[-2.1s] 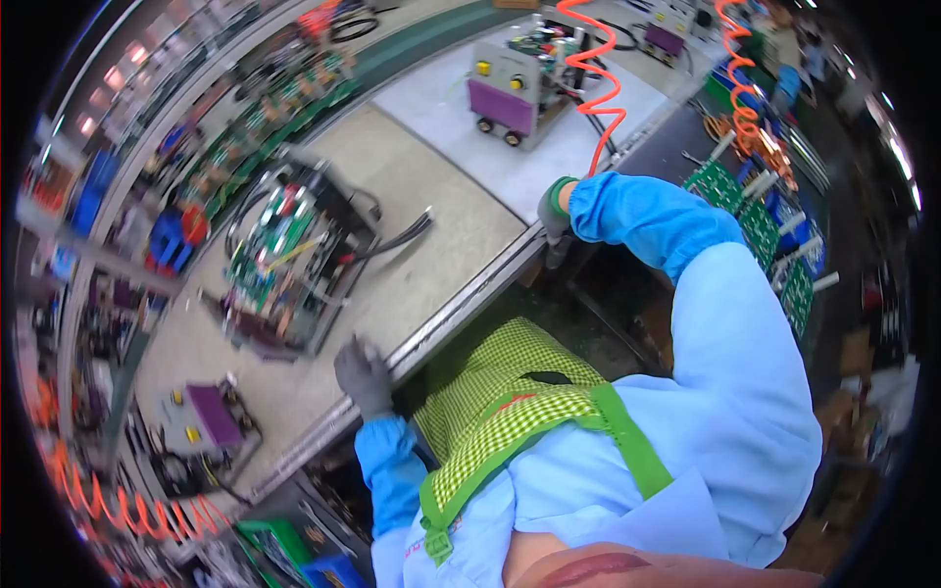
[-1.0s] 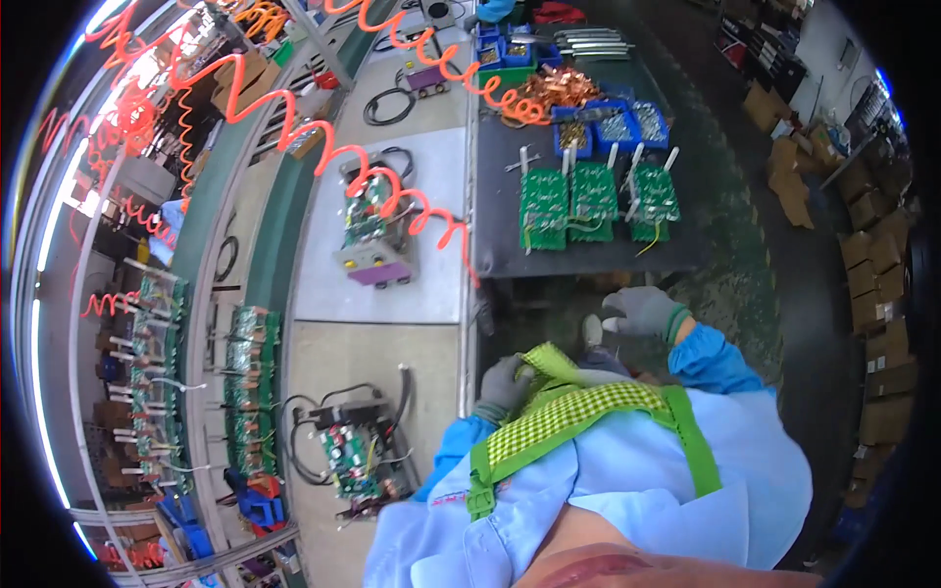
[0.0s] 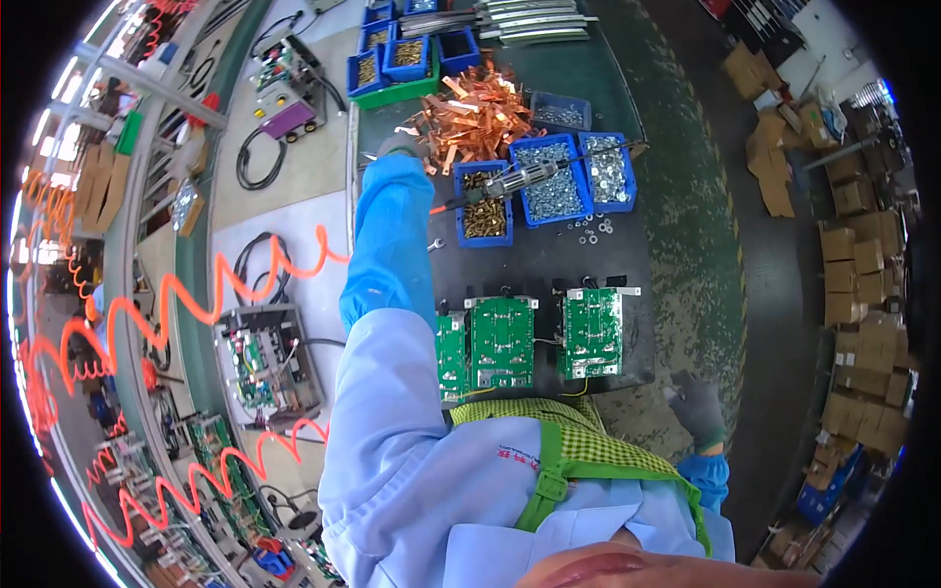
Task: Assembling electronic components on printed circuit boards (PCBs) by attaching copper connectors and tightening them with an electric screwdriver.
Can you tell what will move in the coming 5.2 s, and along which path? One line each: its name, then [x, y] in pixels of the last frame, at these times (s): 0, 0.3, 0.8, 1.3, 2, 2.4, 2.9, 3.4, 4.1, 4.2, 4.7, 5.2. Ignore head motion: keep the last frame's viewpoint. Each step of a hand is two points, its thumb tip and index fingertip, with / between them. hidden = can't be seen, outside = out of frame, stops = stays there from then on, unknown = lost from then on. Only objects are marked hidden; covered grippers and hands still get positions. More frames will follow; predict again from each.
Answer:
bent copper connector strip: hidden hidden hidden hidden [490, 112] [606, 331] [598, 346] stops
bunch of copper connector strips: hidden hidden hidden hidden hidden hidden hidden hidden hidden hidden [479, 100] [574, 214]
left hand: [434, 148]/[411, 139] [467, 143]/[450, 124] [462, 116]/[483, 97] [466, 125]/[470, 113] [498, 116]/[495, 110] [591, 349]/[598, 343] [587, 339]/[592, 315] [465, 115]/[451, 102] [498, 116]/[494, 116] [493, 114]/[490, 113] [485, 100]/[478, 93] [587, 220]/[587, 224]
right hand: [667, 395]/[676, 380] [659, 398]/[669, 387] [645, 389]/[655, 373] [638, 383]/[647, 368] [632, 399]/[643, 383] [650, 395]/[657, 376] [635, 392]/[641, 373] [646, 391]/[653, 375] [647, 401]/[654, 390] [645, 405]/[653, 395] [642, 400]/[649, 391] [633, 326]/[635, 296]

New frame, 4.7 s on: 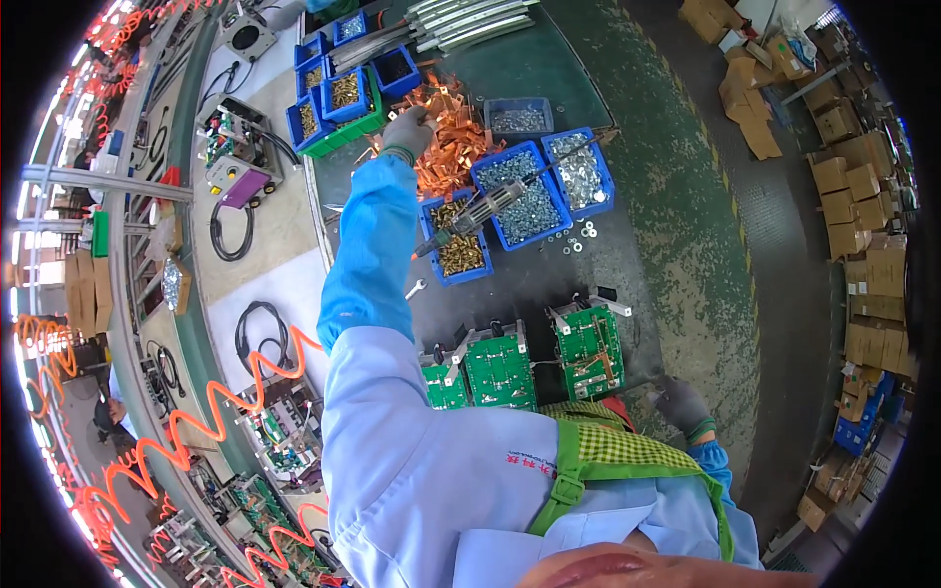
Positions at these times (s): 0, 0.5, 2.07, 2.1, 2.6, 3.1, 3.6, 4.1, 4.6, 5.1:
flat copper connector strip: hidden [548, 264] [594, 337] [597, 338] [601, 344] [599, 343] [598, 343] [598, 343] [598, 343] [591, 367]
bunch of copper connector strips: [428, 121] [549, 254] [584, 340] [588, 341] [588, 342] [585, 342] [594, 357] stops
handful of brass bolts: hidden hidden hidden hidden hidden hidden hidden [450, 233] [440, 224] [389, 243]
left hand: [433, 122]/[424, 114] [560, 257]/[562, 257] [470, 243]/[456, 212] [471, 238]/[455, 206] [467, 238]/[449, 210] [455, 230]/[451, 217] [454, 220]/[447, 215] [435, 224]/[441, 222] [425, 206]/[434, 207] [367, 225]/[377, 221]
right hand: [652, 398]/[659, 385] [625, 354]/[625, 320] [598, 351]/[608, 324] [600, 352]/[611, 325] [605, 364]/[620, 337] [610, 369]/[624, 343] [622, 368]/[635, 344] [624, 373]/[636, 347] [627, 368]/[636, 343] [580, 347]/[573, 335]

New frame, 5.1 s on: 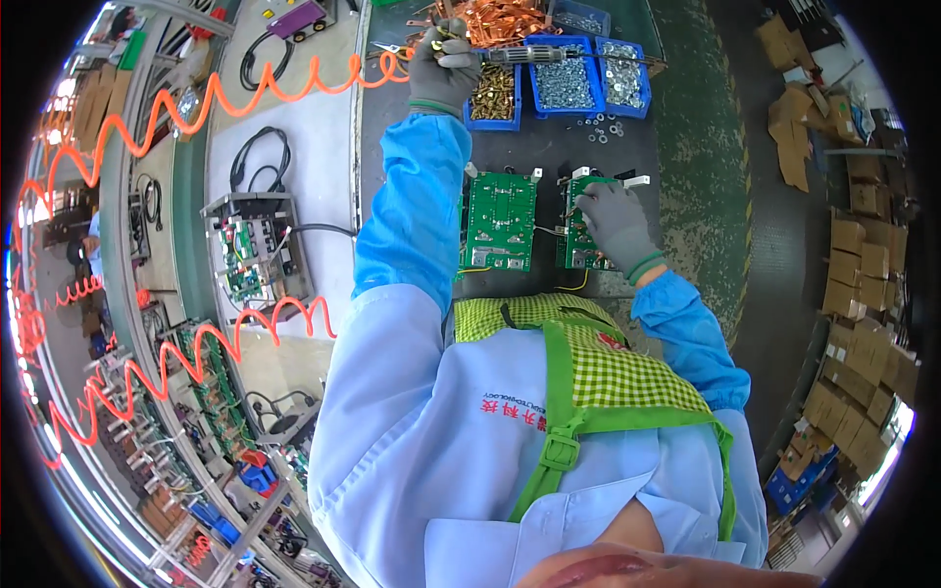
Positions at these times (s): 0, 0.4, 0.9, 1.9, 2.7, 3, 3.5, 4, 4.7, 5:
flat copper connector strip: [600, 227] [591, 240] [577, 259] [436, 270] [429, 271] [429, 276] [421, 288] [423, 289] [416, 303] [412, 305]
handful of brass bolts: [443, 47] [451, 154] hidden hidden hidden hidden hidden hidden hidden hidden
left hand: [428, 27]/[440, 23] [420, 123]/[445, 117] [381, 276]/[387, 269] [422, 254]/[432, 252] [430, 263]/[440, 256] [429, 273]/[438, 264] [421, 272]/[429, 266] [422, 276]/[431, 273] [411, 288]/[421, 282] [410, 290]/[417, 285]
right hand: [590, 216]/[586, 201] [599, 201]/[589, 194] [589, 231]/[579, 219] [451, 285]/[455, 276] [430, 303]/[431, 293] [440, 306]/[427, 279] [470, 284]/[466, 272] [515, 293]/[510, 280] [626, 88]/[626, 78] [618, 84]/[615, 75]

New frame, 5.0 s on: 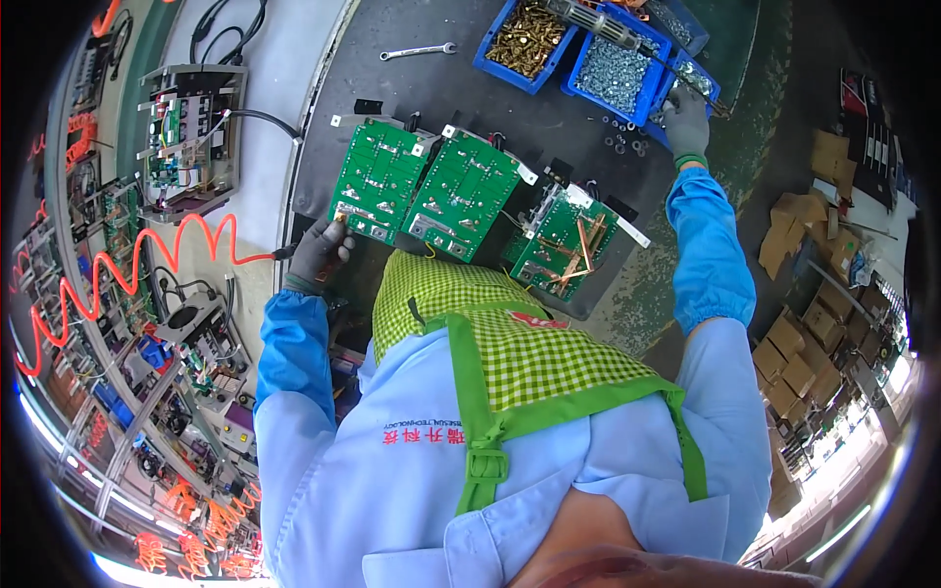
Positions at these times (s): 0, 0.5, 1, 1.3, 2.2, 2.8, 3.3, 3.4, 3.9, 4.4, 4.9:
flat copper connector strip: [332, 240] [331, 241] [339, 232] [345, 224] [350, 219] stops
left hand: [335, 224]/[345, 218] [334, 223]/[342, 214] [340, 220]/[348, 213] [346, 217]/[355, 211] [362, 207]/[370, 207] [365, 205]/[373, 208] [369, 201]/[377, 202] stops
right hand: [667, 104]/[670, 93] [626, 93]/[623, 80] [613, 84]/[617, 77] [623, 83]/[621, 72] [362, 209]/[355, 195] [367, 204]/[364, 192] [367, 199]/[363, 186] [368, 201]/[364, 189] [364, 204]/[368, 194] [365, 208]/[365, 196] [359, 207]/[358, 195]

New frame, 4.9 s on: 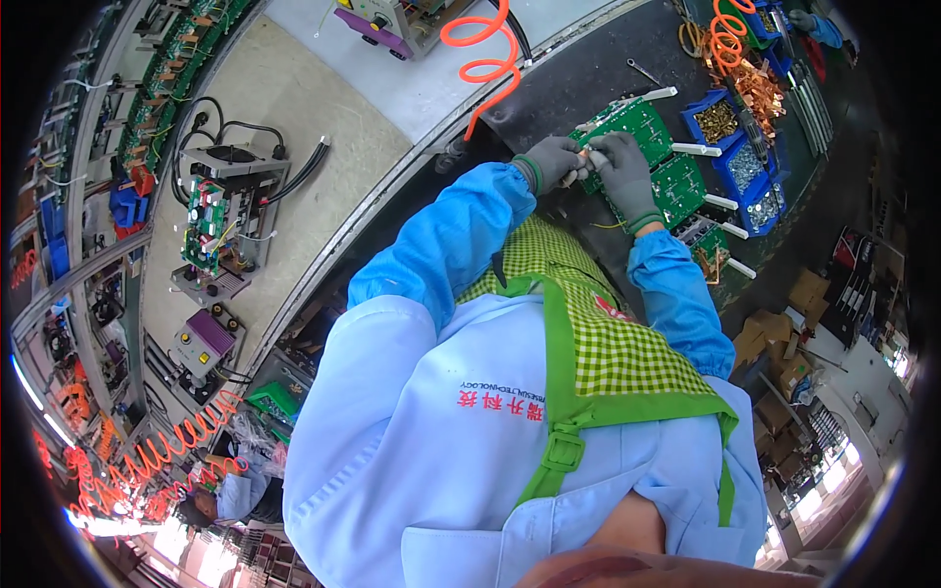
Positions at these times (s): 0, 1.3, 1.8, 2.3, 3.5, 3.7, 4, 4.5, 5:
flat copper connector strip: hidden hidden hidden hidden [705, 282] [723, 274] [649, 232] [622, 190] [617, 191]
left hand: [582, 161]/[588, 161] [577, 162]/[581, 159] [567, 141]/[573, 148] [551, 196]/[560, 196] [592, 178]/[595, 177] [598, 178]/[601, 178] [593, 168]/[597, 169] stops
right hand: [593, 153]/[597, 144] [643, 86]/[646, 86] [666, 101]/[679, 86] [722, 276]/[729, 266] [714, 280]/[716, 283] [725, 282]/[728, 278] [665, 239]/[668, 228] [627, 210]/[642, 202] [627, 202]/[636, 194]

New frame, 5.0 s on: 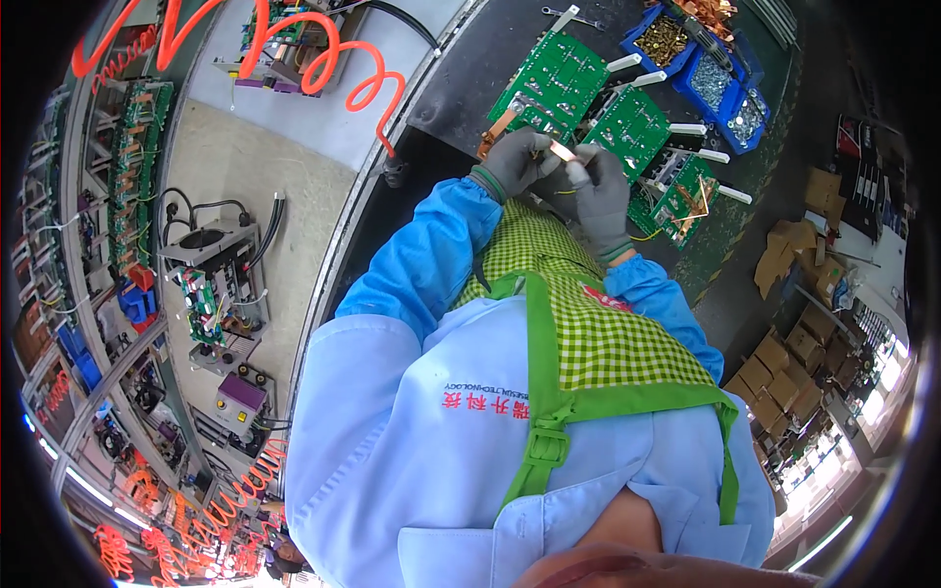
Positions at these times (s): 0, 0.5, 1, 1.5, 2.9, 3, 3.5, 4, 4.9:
flat copper connector strip: [565, 154] [554, 166] [552, 157] hidden [532, 168] [529, 169] [516, 171] [514, 172] [534, 160]
left hand: [540, 136]/[548, 136] [548, 141]/[554, 150] [554, 142]/[556, 149] [543, 153]/[541, 132] [531, 141]/[537, 149] [527, 140]/[531, 148] [518, 147]/[519, 153] [519, 148]/[523, 153] [540, 145]/[539, 155]
right hand: [576, 164]/[584, 152] [552, 162]/[541, 172] [553, 159]/[539, 176] [523, 145]/[510, 124] [716, 155]/[725, 146] [761, 143]/[773, 134] [729, 126]/[734, 120] [714, 99]/[713, 92] [703, 93]/[701, 87]

